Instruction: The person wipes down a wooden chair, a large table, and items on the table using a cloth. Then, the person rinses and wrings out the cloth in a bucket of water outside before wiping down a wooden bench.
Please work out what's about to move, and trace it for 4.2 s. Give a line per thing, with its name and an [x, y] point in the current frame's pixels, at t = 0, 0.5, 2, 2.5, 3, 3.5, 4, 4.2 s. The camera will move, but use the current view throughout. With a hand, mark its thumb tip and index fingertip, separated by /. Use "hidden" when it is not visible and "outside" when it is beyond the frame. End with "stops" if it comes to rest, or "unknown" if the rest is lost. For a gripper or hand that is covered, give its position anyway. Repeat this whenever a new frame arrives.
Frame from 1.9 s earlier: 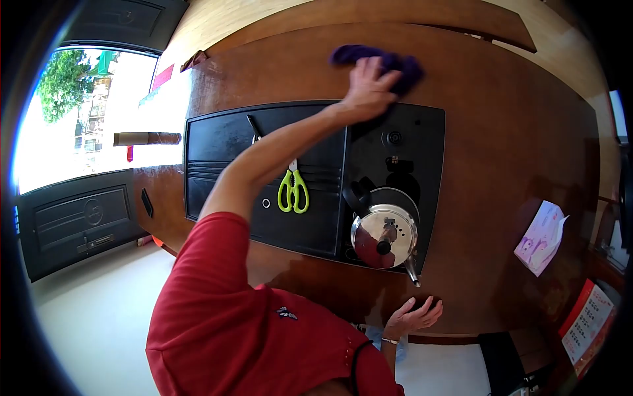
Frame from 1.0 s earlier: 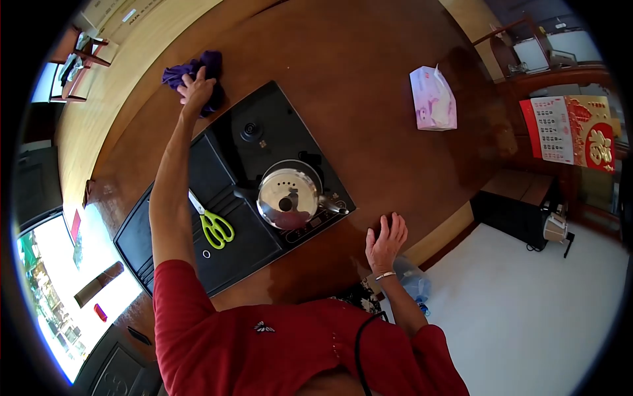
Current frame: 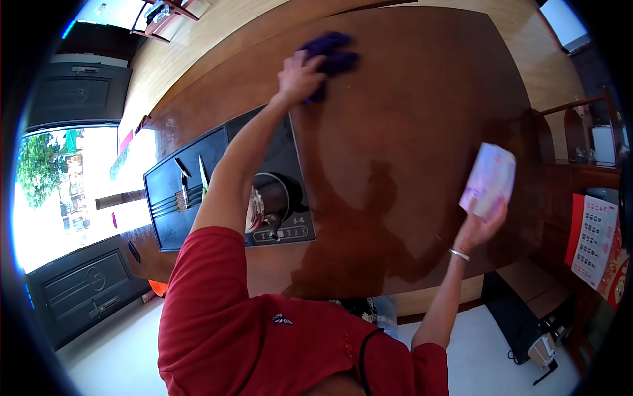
purple cloth: [326, 57] [318, 28] [280, 73] [443, 204] [308, 56] [393, 13] [513, 76] [533, 142]
pink tissue pack: [489, 180] [499, 201] [500, 196] [501, 195] [500, 196] [496, 200] [498, 210] [520, 222]
left hand: [321, 78]/[319, 60] [341, 27]/[329, 21] [298, 85]/[292, 71] [408, 226]/[428, 218] [319, 68]/[308, 57] [414, 19]/[401, 8] [513, 88]/[518, 79] [527, 162]/[536, 154]
right hand: [477, 200]/[500, 197] [486, 220]/[511, 212] [491, 215]/[512, 208] [493, 214]/[512, 208] [491, 214]/[512, 208] [493, 224]/[505, 211] [508, 234]/[510, 219] [527, 247]/[533, 234]

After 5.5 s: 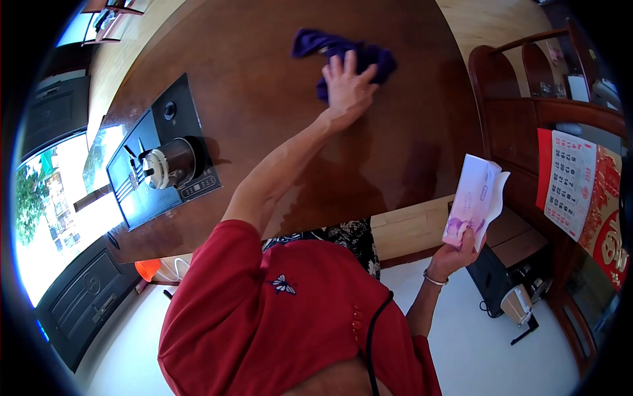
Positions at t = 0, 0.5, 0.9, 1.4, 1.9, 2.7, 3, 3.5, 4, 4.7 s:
purple cloth: [346, 59] [439, 190] [426, 136] [446, 146] [426, 154] [223, 148] [337, 161] [437, 179] [309, 128] [196, 120]
pink tissue pack: [476, 202] [498, 231] [496, 238] [501, 233] [495, 130] [371, 54] [385, 52] stops
left hand: [373, 85]/[373, 67] [426, 218]/[438, 213] [421, 116]/[423, 86] [447, 188]/[465, 167] [421, 181]/[438, 169] [249, 149]/[228, 137] [354, 201]/[360, 173] [434, 213]/[446, 203] [318, 156]/[323, 135] [205, 111]/[187, 109]
right hand: [473, 232]/[482, 222] [489, 257]/[496, 249] [488, 262]/[488, 253] [495, 257]/[493, 249] [497, 167]/[497, 157] [371, 76]/[389, 55] [401, 84]/[429, 55] [466, 149]/[486, 136] [383, 179]/[398, 158] [312, 169]/[317, 147]

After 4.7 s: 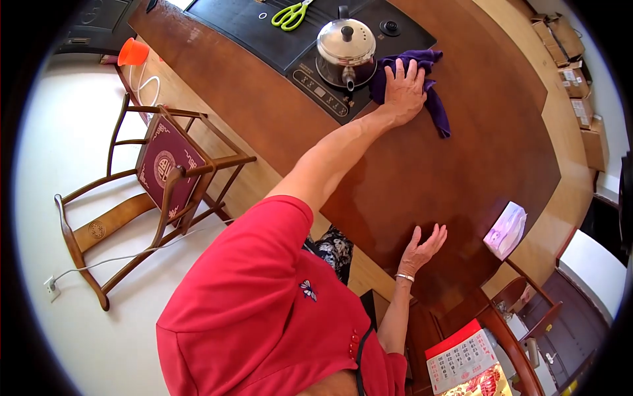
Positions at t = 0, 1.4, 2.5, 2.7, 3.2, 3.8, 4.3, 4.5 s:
purple cloth: [410, 81] [425, 24] [397, 42] [395, 38] [420, 58] [403, 136] [247, 80] [208, 69]
left hand: [425, 93]/[422, 69] [405, 23]/[431, 19] [389, 49]/[405, 53] [381, 51]/[393, 53] [430, 63]/[443, 62] [404, 178]/[416, 165] [249, 106]/[254, 90] [223, 84]/[218, 66]

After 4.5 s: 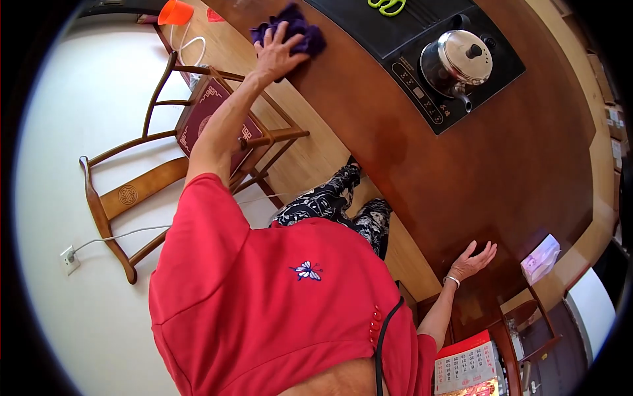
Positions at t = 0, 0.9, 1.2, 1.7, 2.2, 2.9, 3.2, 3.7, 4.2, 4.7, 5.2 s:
purple cloth: [291, 38] [445, 229] [412, 188] [294, 40] outside outside outside outside outside outside outside
left hand: [307, 57]/[303, 36] [426, 256]/[439, 252] [385, 205]/[405, 207] [273, 65]/[287, 50] outside [343, 7]/outside outside outside outside outside outside
right hand: [477, 242]/[491, 241] [476, 238]/[491, 240] [476, 239]/[491, 240] [400, 204]/[448, 206] [391, 202]/[442, 204] [404, 136]/[439, 130] [411, 159]/[445, 155] [365, 149]/[403, 155] [292, 118]/[326, 129] [309, 134]/[336, 148] [314, 140]/[334, 150]

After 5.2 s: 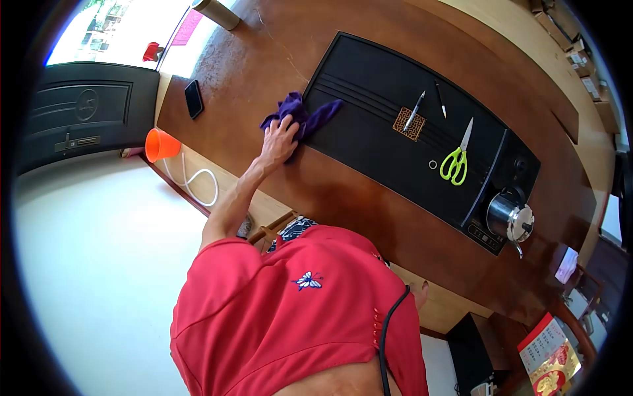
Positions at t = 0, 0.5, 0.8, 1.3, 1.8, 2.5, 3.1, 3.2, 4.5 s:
purple cloth: [299, 117] [248, 157] [227, 159] [218, 161] [198, 160] [178, 118] [185, 200] [185, 205] [167, 211]
black smartphone: [194, 99] [194, 99] [194, 99] [194, 99] [194, 99] [196, 98] [188, 102] [182, 104] [160, 110]
left hand: [295, 142]/[298, 126] [243, 184]/[244, 167] [227, 181]/[226, 165] [219, 163]/[215, 153] [189, 160]/[188, 155] [189, 118]/[189, 113] [188, 198]/[188, 194] [187, 203]/[187, 201] [164, 211]/[167, 211]
right hand: [412, 284]/[424, 281] [370, 262]/[382, 258] [356, 252]/[363, 248] [338, 217]/[342, 213] [253, 149]/[257, 141] [202, 119]/[199, 96] [195, 118]/[192, 96] [190, 120]/[185, 100] [168, 126]/[161, 112]

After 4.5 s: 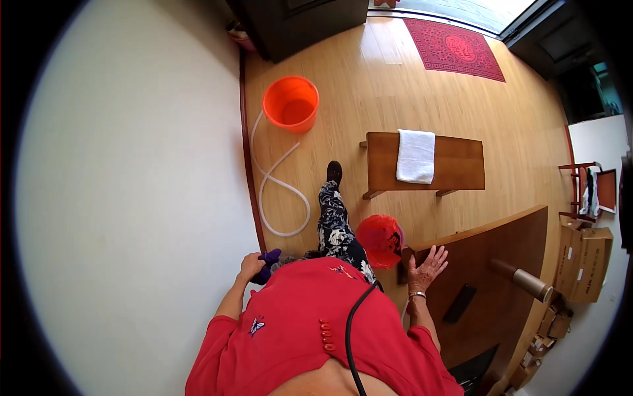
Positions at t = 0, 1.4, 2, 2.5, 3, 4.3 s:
purple cloth: [265, 265] [337, 20] [372, 1] outside outside outside
left hand: [262, 262]/[262, 258] [337, 18]/[337, 20] outside/[373, 2] outside outside outside
right hand: [413, 255]/[436, 246] [416, 146]/[425, 152] [464, 60]/[463, 64] [475, 25]/[475, 29] [473, 43]/[472, 46] outside

